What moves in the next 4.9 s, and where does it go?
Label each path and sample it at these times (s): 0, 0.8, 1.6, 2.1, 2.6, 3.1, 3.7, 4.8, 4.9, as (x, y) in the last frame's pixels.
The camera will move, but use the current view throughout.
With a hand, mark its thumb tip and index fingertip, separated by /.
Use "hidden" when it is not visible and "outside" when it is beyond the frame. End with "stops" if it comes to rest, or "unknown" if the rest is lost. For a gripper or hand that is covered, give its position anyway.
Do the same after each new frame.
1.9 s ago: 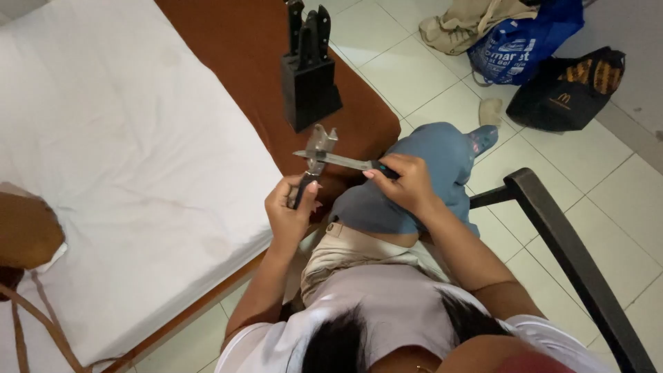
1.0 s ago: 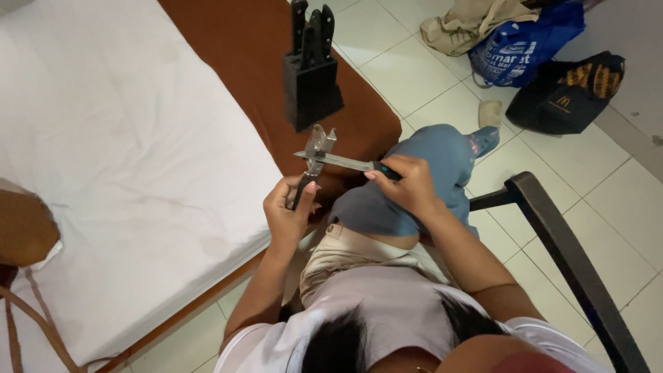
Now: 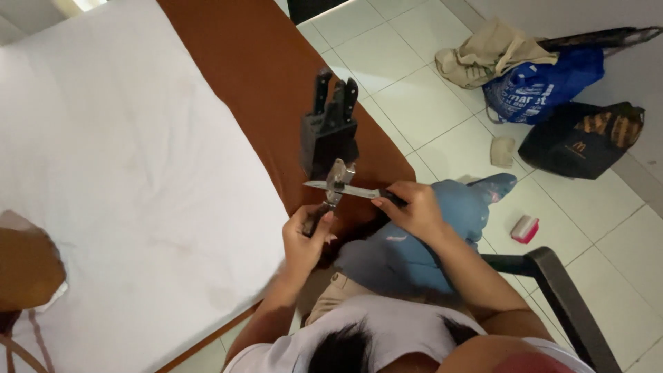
small black-handled knife: (358, 192) (353, 171) (354, 172) (356, 173) (356, 173) (364, 171) (357, 176) (372, 184) (372, 183)
metal sharpener with black handle: (330, 199) (325, 176) (326, 176) (327, 176) (340, 181) (319, 172) (337, 181) (328, 186) (335, 189)
left hand: (330, 214)/(327, 213) (327, 190)/(324, 188) (324, 190)/(324, 187) (327, 190)/(326, 187) (341, 196)/(340, 194) (322, 186)/(319, 185) (339, 198)/(332, 195) (334, 200)/(330, 200) (338, 204)/(334, 204)
right hand: (376, 200)/(387, 195) (371, 175)/(383, 174) (373, 179)/(383, 178) (375, 178)/(384, 178) (375, 180)/(387, 180) (385, 180)/(396, 180) (377, 183)/(386, 183) (392, 192)/(402, 190) (392, 192)/(400, 191)

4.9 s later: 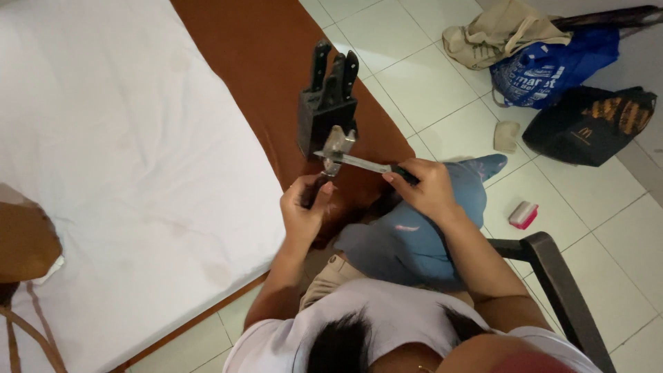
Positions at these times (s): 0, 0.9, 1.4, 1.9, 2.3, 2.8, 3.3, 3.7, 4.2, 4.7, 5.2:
small black-handled knife: (368, 165) (367, 160) (353, 160) (360, 153) stops
metal sharpener with black handle: (329, 168) (334, 165) (313, 158) (338, 161) (343, 157) (348, 160) (329, 154) (351, 162) (324, 154) (358, 166) (324, 154)
left hand: (332, 184)/(328, 183) (335, 181)/(332, 181) (319, 174)/(317, 173) (341, 178)/(335, 175) (346, 173)/(339, 169) (350, 176)/(343, 172) (329, 173)/(325, 168) (351, 179)/(344, 173) (325, 171)/(322, 167) (359, 183)/(351, 177) (324, 173)/(320, 169)
right hand: (388, 174)/(396, 173) (386, 168)/(396, 173) (369, 163)/(383, 168) (375, 157)/(388, 169) (381, 161)/(392, 170) (381, 156)/(390, 168) stops

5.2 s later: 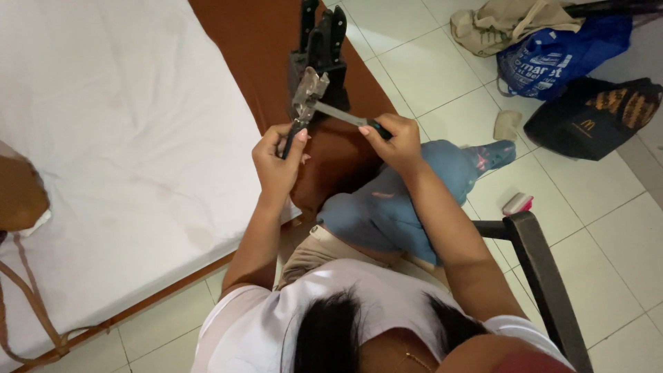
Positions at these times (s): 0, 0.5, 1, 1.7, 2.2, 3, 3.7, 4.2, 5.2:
metal sharpener with black handle: (304, 113) (345, 131) (308, 117) (321, 120) (343, 131) (323, 123) (307, 115) (346, 131) (343, 130)
left hand: (303, 132)/(299, 129) (345, 148)/(338, 143) (307, 135)/(303, 130) (321, 138)/(317, 135) (344, 146)/(335, 145) (324, 140)/(316, 136) (308, 133)/(306, 130) (347, 148)/(338, 145) (344, 148)/(336, 141)

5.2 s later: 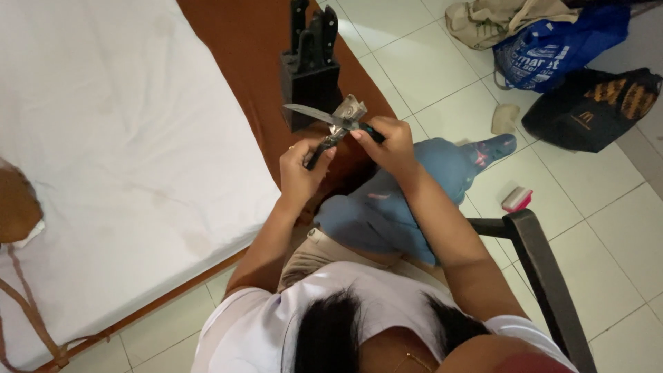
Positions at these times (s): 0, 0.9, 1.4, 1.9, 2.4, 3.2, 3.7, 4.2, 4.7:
metal sharpener with black handle: (337, 133) (336, 131) (291, 117) (338, 133) (303, 121) (300, 121) (339, 134) (297, 118) (338, 134)
left hand: (339, 151)/(330, 144) (336, 148)/(328, 142) (293, 134)/(289, 130) (341, 149)/(334, 147) (305, 138)/(301, 135) (302, 137)/(301, 135) (340, 150)/(332, 149) (300, 136)/(298, 133) (338, 149)/(330, 146)

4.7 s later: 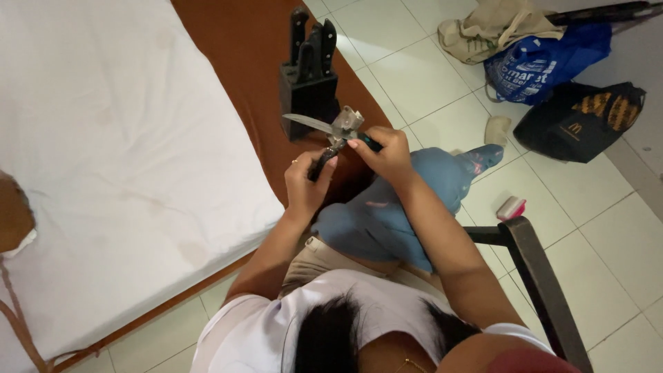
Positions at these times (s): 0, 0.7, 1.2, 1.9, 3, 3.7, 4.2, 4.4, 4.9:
metal sharpener with black handle: (337, 143) (307, 133) (325, 139) (332, 141) (336, 140) (333, 142) (288, 126) (293, 127) (332, 142)
left hand: (337, 158)/(329, 155) (315, 150)/(310, 149) (330, 152)/(325, 154) (334, 157)/(330, 159) (337, 158)/(331, 159) (333, 158)/(325, 158) (289, 141)/(289, 140) (295, 144)/(291, 142) (334, 155)/(327, 151)

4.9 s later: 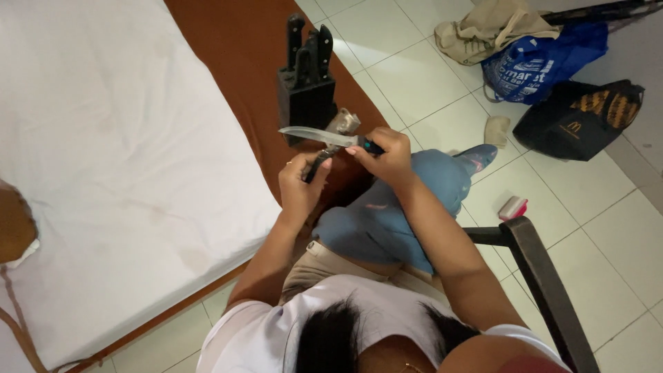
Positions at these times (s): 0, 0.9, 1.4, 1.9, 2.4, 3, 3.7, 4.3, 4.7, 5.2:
metal sharpener with black handle: (331, 146) (331, 148) (306, 140) (312, 142) (306, 141) (295, 137) (331, 149) (298, 137) (335, 151) (314, 142)
left hand: (334, 159)/(326, 155) (333, 163)/(324, 160) (308, 156)/(302, 153) (316, 158)/(310, 155) (305, 157)/(301, 155) (296, 152)/(294, 150) (331, 163)/(322, 161) (299, 154)/(297, 152) (332, 165)/(328, 165) (313, 159)/(310, 156)

